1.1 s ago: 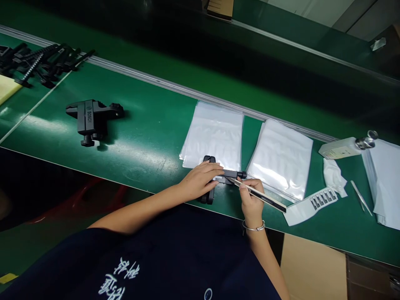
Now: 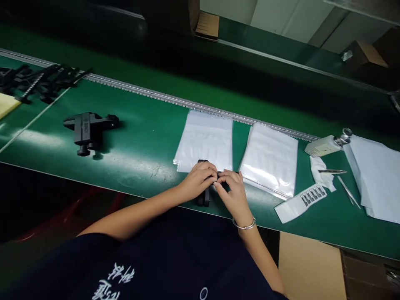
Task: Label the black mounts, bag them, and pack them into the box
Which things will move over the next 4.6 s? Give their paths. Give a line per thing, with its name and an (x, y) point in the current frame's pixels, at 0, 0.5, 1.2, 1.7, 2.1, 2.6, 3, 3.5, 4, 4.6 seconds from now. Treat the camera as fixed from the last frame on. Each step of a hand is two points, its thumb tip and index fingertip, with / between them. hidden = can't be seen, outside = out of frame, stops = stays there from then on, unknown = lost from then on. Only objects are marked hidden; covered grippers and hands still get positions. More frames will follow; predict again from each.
black plastic mount: (210, 178) (213, 181) (214, 181) (214, 181) (214, 181) (214, 181) (212, 181) (214, 181) (209, 183) (229, 179)
small black-and-white label: hidden (220, 182) (217, 183) (218, 183) (217, 183) (216, 183) (215, 183) (217, 184) (211, 184) (235, 181)
left hand: (216, 176)/(217, 180) (202, 182)/(212, 174) stops
right hand: (216, 182)/(216, 184) (226, 178)/(225, 183) (225, 182)/(226, 189) stops

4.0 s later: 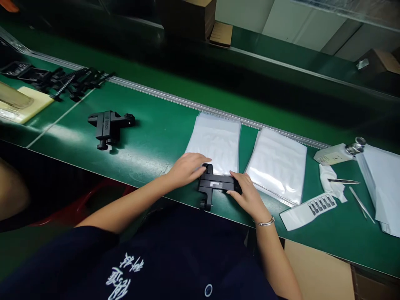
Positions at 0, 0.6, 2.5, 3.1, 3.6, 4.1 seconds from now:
black plastic mount: (215, 183) (235, 180) (266, 202) (227, 197) (232, 194) (234, 202)
clear plastic bag: (215, 143) (215, 143) (214, 153) (216, 156) (216, 156) (218, 159)
small black-and-white label: (216, 185) (241, 183) hidden (229, 193) (237, 186) hidden
left hand: (203, 169)/(210, 164) (206, 174)/(214, 166) (205, 171)/(203, 173) (208, 171)/(208, 175) (209, 171)/(210, 176) (214, 182)/(212, 185)
right hand: (228, 192)/(229, 174) (254, 195)/(269, 180) (280, 205)/(265, 189) (242, 207)/(242, 193) (246, 201)/(246, 190) (255, 209)/(249, 196)

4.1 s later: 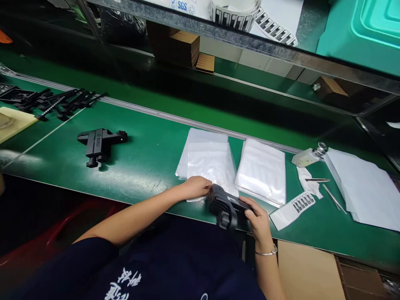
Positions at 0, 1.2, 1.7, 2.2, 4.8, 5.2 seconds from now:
black plastic mount: (227, 207) (204, 185) (210, 200) outside hidden hidden
black plastic mount: (99, 142) (99, 142) (99, 142) hidden (200, 169) (204, 188)
clear plastic bag: (210, 168) (228, 219) (215, 199) outside hidden hidden
left hand: (208, 190)/(206, 194) (225, 210)/(241, 200) (206, 198)/(207, 174) (248, 213)/(264, 198) (203, 178)/(209, 168) (199, 180)/(202, 174)
right hand: (247, 210)/(240, 200) (211, 204)/(205, 193) (227, 209)/(229, 186) outside unknown

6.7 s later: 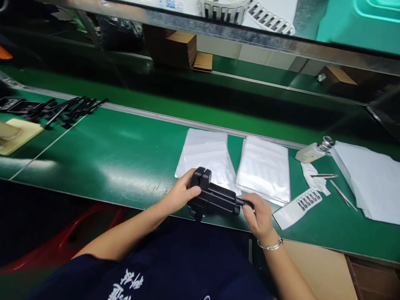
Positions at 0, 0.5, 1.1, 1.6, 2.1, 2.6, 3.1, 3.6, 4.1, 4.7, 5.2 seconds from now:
black plastic mount: (210, 196) (207, 184) (218, 185) (217, 184) (214, 185) (204, 170) (230, 192) (226, 199) (219, 195) (202, 194) (202, 189)
left hand: (203, 187)/(205, 176) (199, 174)/(200, 170) (206, 180)/(208, 172) (203, 181)/(206, 171) (201, 183)/(204, 171) (189, 158)/(197, 162) (219, 199)/(224, 166) (220, 183)/(226, 174) (198, 196)/(209, 175) (200, 169)/(211, 170) (202, 166)/(210, 166)
right hand: (242, 205)/(237, 197) (242, 193)/(236, 184) (241, 183)/(238, 182) (242, 183)/(237, 184) (238, 182)/(234, 183) (206, 217)/(201, 205) (244, 187)/(235, 183) (238, 192)/(232, 189) (250, 201)/(242, 188) (209, 206)/(214, 192) (314, 205)/(317, 201)

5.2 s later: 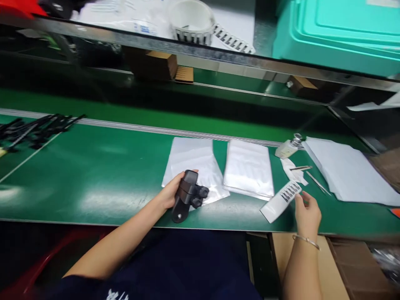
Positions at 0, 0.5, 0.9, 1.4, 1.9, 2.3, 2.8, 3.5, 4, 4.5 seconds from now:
black plastic mount: (189, 195) (192, 188) (194, 183) (194, 183) (194, 183) (194, 183) (194, 184) (196, 190) (195, 191) (199, 190)
white strip of labels: (281, 201) (277, 202) (281, 201) (269, 196) (267, 194) (279, 204) stops
small black-and-white label: hidden hidden hidden (273, 203) (275, 207) (264, 199) (250, 189) (201, 190) (201, 191) (205, 193)
right hand: (291, 193)/(295, 190) (295, 193)/(296, 191) (284, 204)/(283, 202) (278, 213)/(278, 207) (277, 210)/(277, 209) (275, 216)/(291, 206) (256, 191)/(253, 194) (204, 184)/(207, 190) (204, 185)/(205, 192) (211, 191)/(210, 180)

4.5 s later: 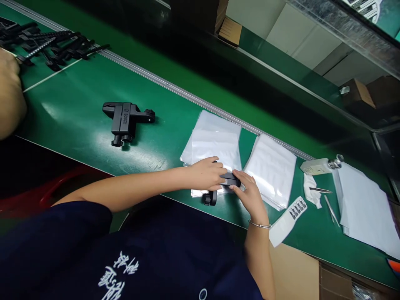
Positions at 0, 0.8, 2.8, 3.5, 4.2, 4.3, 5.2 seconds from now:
black plastic mount: (219, 179) (240, 187) (267, 215) (231, 196) (251, 206) (251, 210) (213, 188)
clear plastic bag: (215, 154) (213, 159) (213, 165) (212, 163) (215, 163) (214, 160) (223, 188)
small black-and-white label: (227, 185) (239, 195) hidden hidden (258, 205) (260, 206) hidden
left hand: (220, 187)/(222, 183) (210, 176)/(214, 172) (207, 184)/(206, 191) (213, 177)/(211, 180) (217, 182)/(217, 187) (217, 184)/(217, 189) (256, 257)/(276, 260)
right hand: (231, 184)/(231, 172) (247, 206)/(259, 199) (272, 201)/(261, 185) (249, 200)/(253, 190) (266, 214)/(275, 205) (268, 217)/(273, 206) (221, 199)/(221, 186)

